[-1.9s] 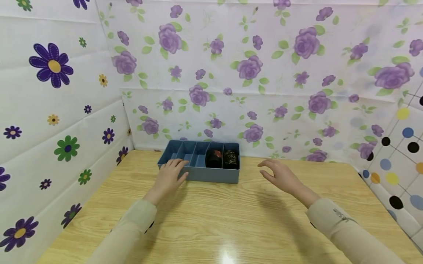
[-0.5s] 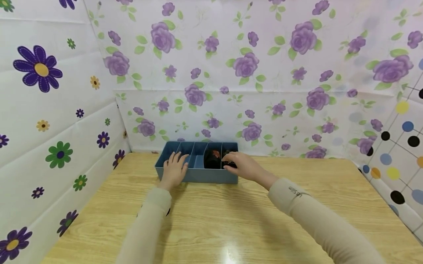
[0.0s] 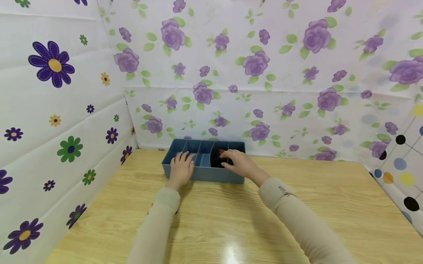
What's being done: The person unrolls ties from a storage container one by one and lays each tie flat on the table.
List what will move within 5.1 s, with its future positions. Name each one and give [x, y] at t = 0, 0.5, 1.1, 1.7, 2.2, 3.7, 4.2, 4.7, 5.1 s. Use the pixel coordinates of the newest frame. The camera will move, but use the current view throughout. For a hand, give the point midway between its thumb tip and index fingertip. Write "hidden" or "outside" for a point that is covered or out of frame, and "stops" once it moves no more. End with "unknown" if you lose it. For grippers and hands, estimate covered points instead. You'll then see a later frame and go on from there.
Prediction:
right hand: [219, 160] [215, 156] [214, 153] [213, 156] [212, 158] [211, 159] [213, 156] stops

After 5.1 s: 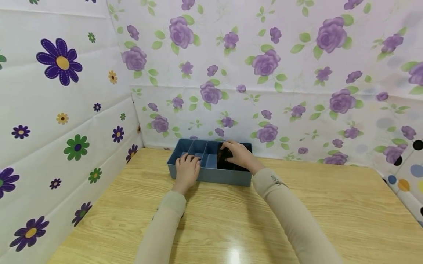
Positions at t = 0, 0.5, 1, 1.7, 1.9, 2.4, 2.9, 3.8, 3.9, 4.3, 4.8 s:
black tie with red flowers: [224, 157] [225, 157] [228, 154] [239, 156] [242, 160] [252, 174] [260, 183] [261, 207] [260, 209] stops
left hand: [198, 159] [198, 159] [198, 159] [198, 159] [198, 159] [200, 158] [219, 161] [251, 197] [253, 200] [254, 204] [255, 201]
right hand: [220, 155] [222, 154] [225, 152] [236, 155] [239, 158] [248, 170] [256, 180] [260, 202] [259, 204] stops

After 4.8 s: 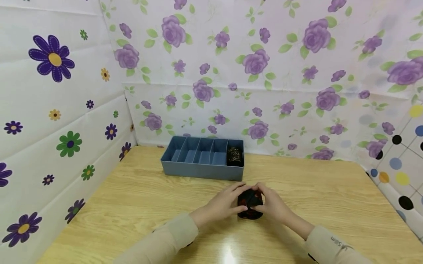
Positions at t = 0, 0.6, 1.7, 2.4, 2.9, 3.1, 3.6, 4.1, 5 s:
black tie with red flowers: [250, 204] [248, 204] [250, 205] [249, 207] [250, 207] [251, 208] [247, 207] [244, 206] [241, 207]
left hand: [246, 195] [238, 196] [236, 209] [238, 208] [238, 208] [238, 208] [233, 206] [228, 206] [228, 207]
right hand: [248, 198] [247, 198] [248, 199] [249, 202] [253, 202] stops

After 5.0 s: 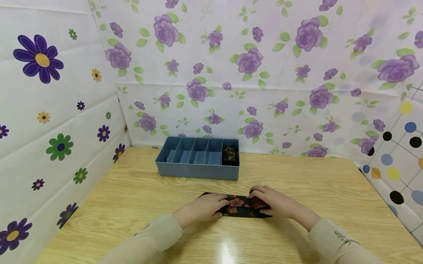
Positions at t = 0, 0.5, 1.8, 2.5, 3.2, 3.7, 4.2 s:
left hand: [224, 206] [237, 209] [238, 209] [238, 209] [236, 209] [229, 209] [222, 208]
right hand: [250, 203] [250, 202] [261, 204] [267, 205] [269, 206] [265, 206] [263, 205]

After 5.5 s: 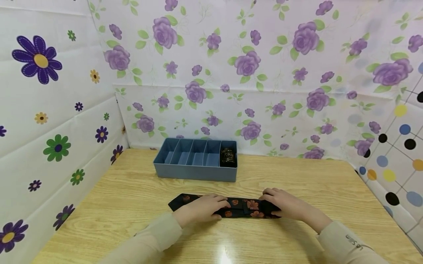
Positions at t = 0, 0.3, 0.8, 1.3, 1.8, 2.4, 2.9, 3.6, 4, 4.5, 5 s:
left hand: [224, 211] [234, 209] [248, 215] [248, 215] [247, 211] [245, 212] [240, 211] [234, 210] [233, 212] [240, 212] [242, 212]
right hand: [261, 205] [263, 205] [265, 207] [268, 205] [270, 205] stops

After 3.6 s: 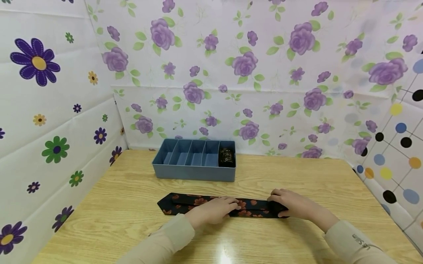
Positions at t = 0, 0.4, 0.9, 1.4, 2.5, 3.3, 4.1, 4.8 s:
left hand: [232, 210] [232, 212] [239, 211] [241, 211] [252, 213] unknown
right hand: [268, 207] [268, 207] [270, 207] [271, 206] [272, 207] [281, 210] [288, 211] [292, 211]

